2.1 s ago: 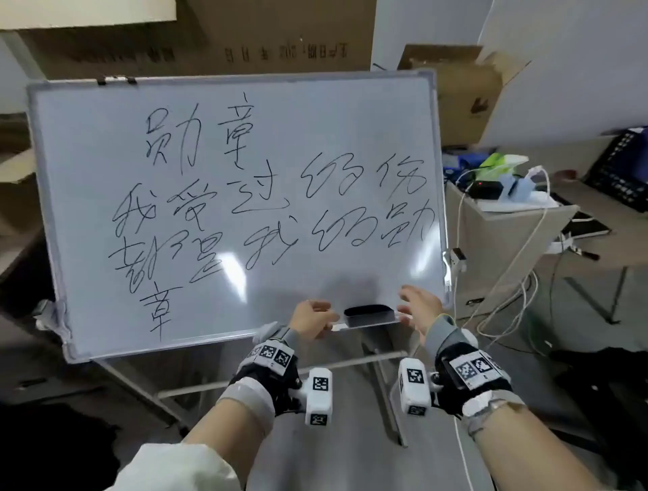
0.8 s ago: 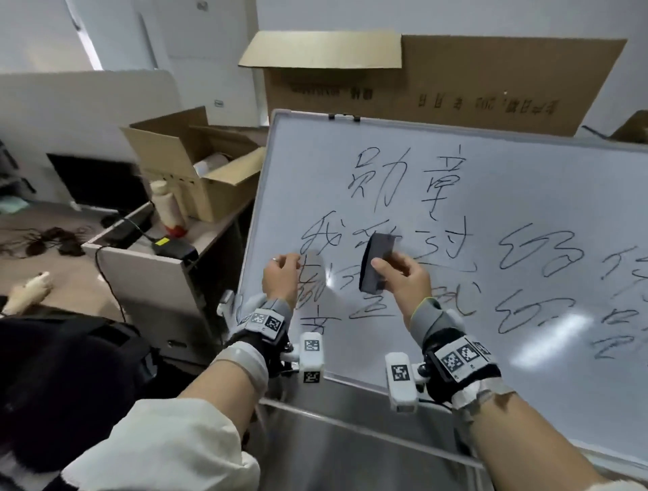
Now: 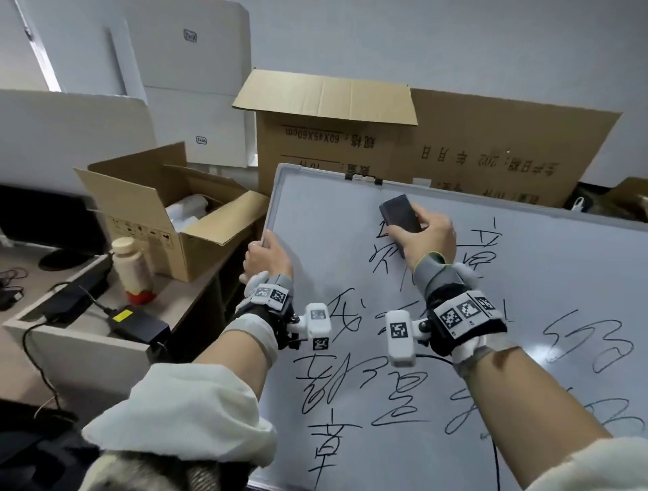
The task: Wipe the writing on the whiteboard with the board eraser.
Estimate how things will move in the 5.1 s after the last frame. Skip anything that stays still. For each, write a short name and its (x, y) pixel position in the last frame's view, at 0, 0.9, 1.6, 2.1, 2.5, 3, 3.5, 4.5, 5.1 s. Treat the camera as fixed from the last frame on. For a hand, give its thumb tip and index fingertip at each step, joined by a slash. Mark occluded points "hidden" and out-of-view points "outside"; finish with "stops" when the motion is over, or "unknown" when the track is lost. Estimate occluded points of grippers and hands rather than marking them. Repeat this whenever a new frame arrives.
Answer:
black board eraser: (400, 216) (433, 223) (364, 254) (372, 258) (398, 261) (461, 238) (474, 233) (450, 262) (534, 294)
left hand: (263, 232)/(266, 246) (266, 234)/(263, 246) (265, 235)/(265, 246) (266, 236)/(266, 247) (268, 239)/(266, 249) (389, 199)/(377, 163) (428, 195)/(413, 193) (426, 195)/(414, 192) (424, 198)/(411, 190)
right hand: (389, 223)/(409, 200) (417, 232)/(436, 218) (353, 266)/(371, 246) (359, 271)/(379, 252) (384, 270)/(407, 255) (447, 243)/(469, 228) (462, 235)/(485, 225) (437, 267)/(461, 256) (513, 290)/(544, 290)

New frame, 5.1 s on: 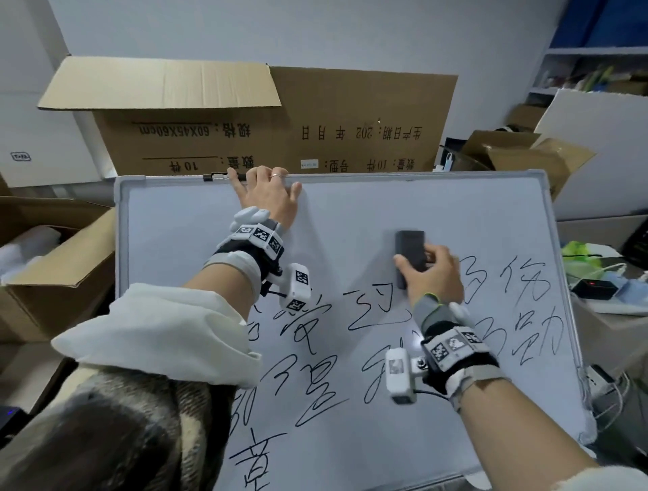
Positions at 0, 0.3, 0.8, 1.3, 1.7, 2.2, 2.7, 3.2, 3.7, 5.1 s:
black board eraser: (410, 254) (345, 253) (208, 272) (257, 265) (258, 271) (245, 328) (194, 405) (200, 420) (233, 374) outside
left hand: (296, 182)/(284, 176) (288, 183)/(275, 167) (115, 286)/(134, 318) (133, 292)/(162, 336) (121, 320)/(147, 352) (130, 370)/(149, 378) (122, 376)/(146, 380) (126, 412)/(140, 431) (122, 432)/(117, 488) (136, 423)/(143, 425)
right hand: (393, 255)/(418, 247) (333, 260)/(356, 245) (197, 293)/(212, 263) (244, 281)/(261, 251) (248, 290)/(263, 257) (239, 350)/(247, 312) (186, 434)/(195, 390) (190, 447)/(202, 400) (225, 397)/(237, 356) outside/(258, 475)

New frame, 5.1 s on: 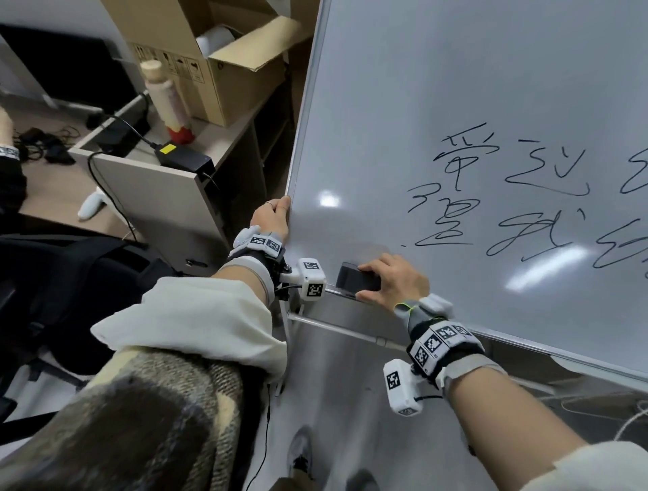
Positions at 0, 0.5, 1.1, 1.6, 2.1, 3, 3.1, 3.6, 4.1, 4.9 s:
black board eraser: (358, 279) (349, 280) (347, 274) (381, 231) (376, 226) (511, 88) (467, 108) (488, 118) (489, 136) (437, 178)
left hand: (284, 195)/(285, 202) (280, 192)/(282, 200) (278, 189)/(281, 199) (284, 192)/(284, 204) (285, 164)/(288, 180) (297, 124)/(286, 145) (297, 124)/(286, 145) (303, 118)/(294, 138) (302, 118)/(293, 137) (314, 177)/(293, 166)
right hand: (356, 295)/(361, 269) (347, 297)/(350, 271) (346, 291)/(350, 266) (378, 244)/(388, 219) (370, 242)/(383, 221) (494, 101)/(524, 81) (457, 122)/(481, 102) (471, 129)/(502, 118) (474, 144)/(503, 135) (428, 196)/(446, 176)

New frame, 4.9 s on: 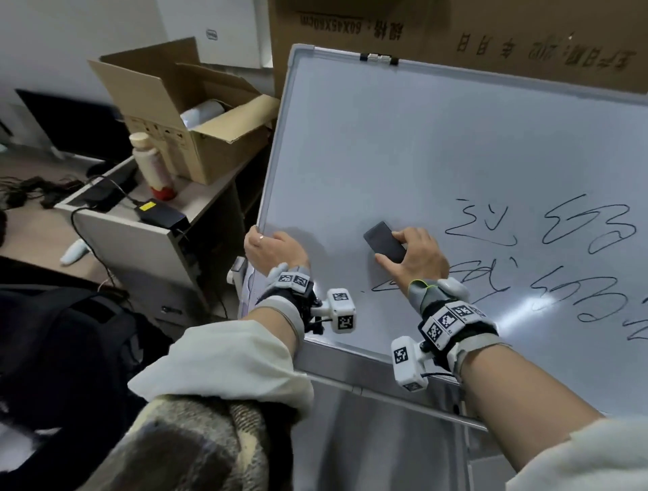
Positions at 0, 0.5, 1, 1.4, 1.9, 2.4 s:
black board eraser: (385, 243) (390, 274) (385, 262) (431, 248) (487, 245) (479, 266)
left hand: (273, 239)/(256, 228) (293, 325)/(297, 349) (289, 320)/(298, 353) (290, 322)/(309, 354) (332, 336)/(344, 361) (360, 350)/(353, 363)
right hand: (377, 259)/(394, 240) (387, 291)/(395, 268) (381, 283)/(388, 257) (423, 266)/(437, 240) (480, 263)/(497, 238) (473, 285)/(484, 257)

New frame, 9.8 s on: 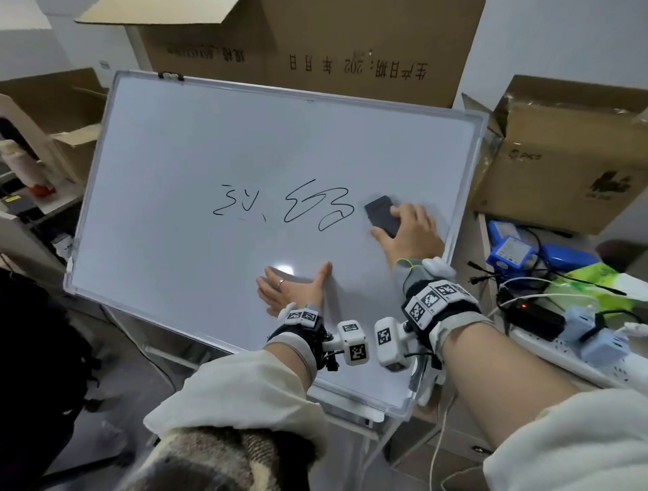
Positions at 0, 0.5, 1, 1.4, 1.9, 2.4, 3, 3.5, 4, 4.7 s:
black board eraser: (383, 217) (366, 216) (332, 219) (349, 200) (361, 191) (314, 188) (248, 197) (242, 200) (272, 163) (239, 159)
left hand: (329, 262)/(266, 270) (278, 259)/(225, 266) (251, 245)/(196, 248) (262, 246)/(202, 246) (240, 233)/(186, 243) (210, 219)/(162, 220) (207, 220)/(163, 221) (190, 220)/(159, 225) (175, 215)/(136, 222) (172, 217)/(126, 216)
right hand: (375, 231)/(394, 214) (353, 229)/(375, 215) (321, 231)/(344, 217) (335, 210)/(358, 199) (346, 197)/(373, 192) (303, 197)/(325, 187) (242, 212)/(257, 194) (234, 213)/(251, 198) (264, 177)/(281, 162) (235, 171)/(249, 157)

